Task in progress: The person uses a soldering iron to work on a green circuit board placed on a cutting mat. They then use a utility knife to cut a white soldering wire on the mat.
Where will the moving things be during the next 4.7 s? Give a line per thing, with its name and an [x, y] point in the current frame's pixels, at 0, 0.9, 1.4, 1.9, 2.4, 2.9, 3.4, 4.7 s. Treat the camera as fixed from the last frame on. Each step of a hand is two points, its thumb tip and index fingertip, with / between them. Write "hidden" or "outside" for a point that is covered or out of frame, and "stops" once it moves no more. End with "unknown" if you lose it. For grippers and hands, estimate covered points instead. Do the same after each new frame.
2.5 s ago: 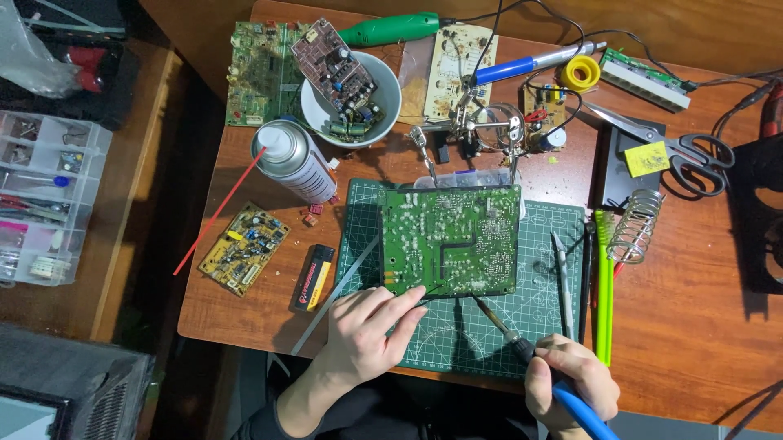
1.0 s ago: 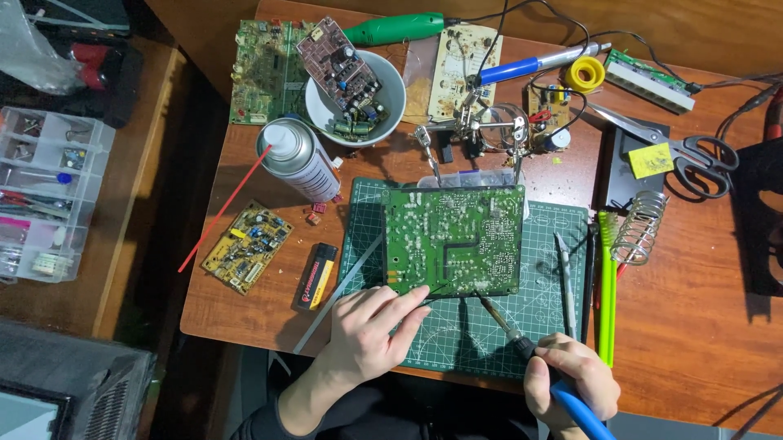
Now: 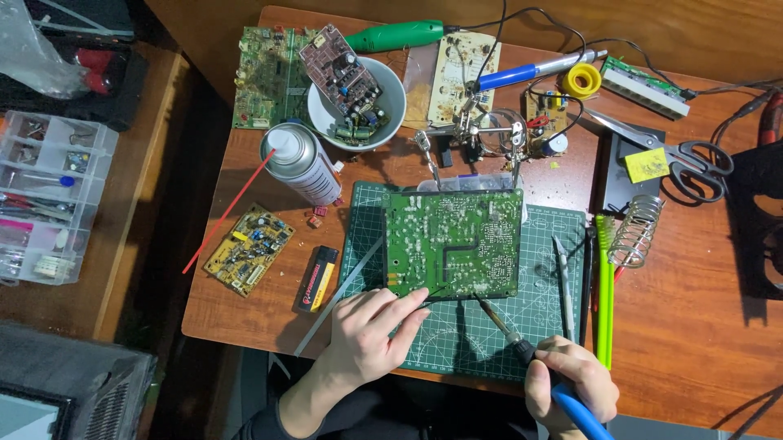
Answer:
blue-handled soldering iron: [536, 361] [533, 360] [537, 363] [535, 358] [546, 366] [599, 365] [590, 370] [589, 370]
right hand: [539, 360]/[543, 357] [537, 360]/[542, 357] [543, 360]/[546, 360] [541, 359]/[543, 356] [553, 365]/[554, 360] [613, 364]/[612, 362] [600, 364]/[597, 374] [603, 368]/[595, 370]

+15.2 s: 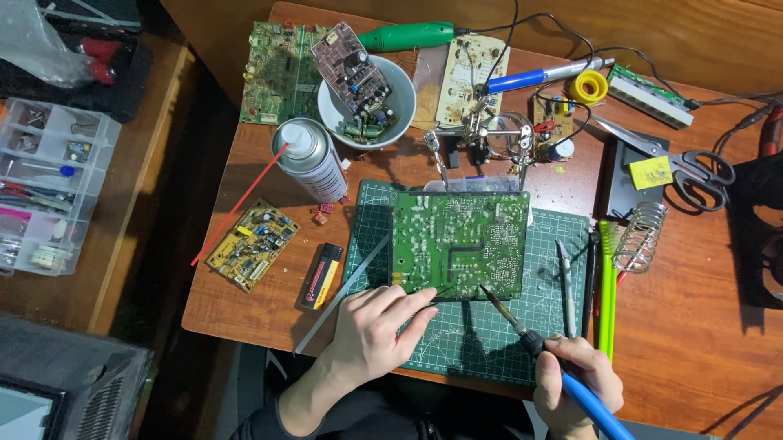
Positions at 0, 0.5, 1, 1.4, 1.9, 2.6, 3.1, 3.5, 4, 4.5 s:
blue-handled soldering iron: [542, 352] [546, 354] [543, 352] [542, 353] [544, 355] [543, 355] [538, 361] [535, 357] [526, 354] [537, 358]
right hand: [549, 356]/[553, 345] [556, 357]/[558, 349] [553, 357]/[556, 346] [548, 357]/[553, 346] [550, 357]/[555, 348] [550, 357]/[556, 347] [543, 363]/[545, 355] [538, 362]/[543, 351] [525, 359]/[533, 348] [542, 361]/[546, 350]

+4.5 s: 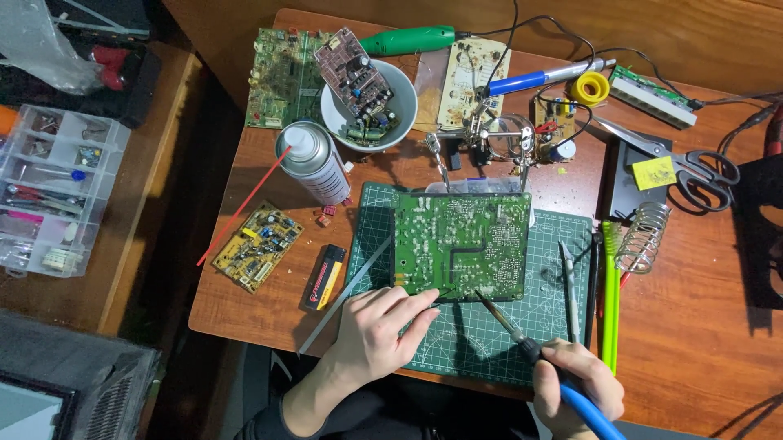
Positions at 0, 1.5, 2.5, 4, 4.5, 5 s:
blue-handled soldering iron: [540, 359] [589, 374] [529, 362] stops
right hand: [545, 362]/[549, 351] [606, 372]/[598, 377] [539, 366]/[538, 357] stops

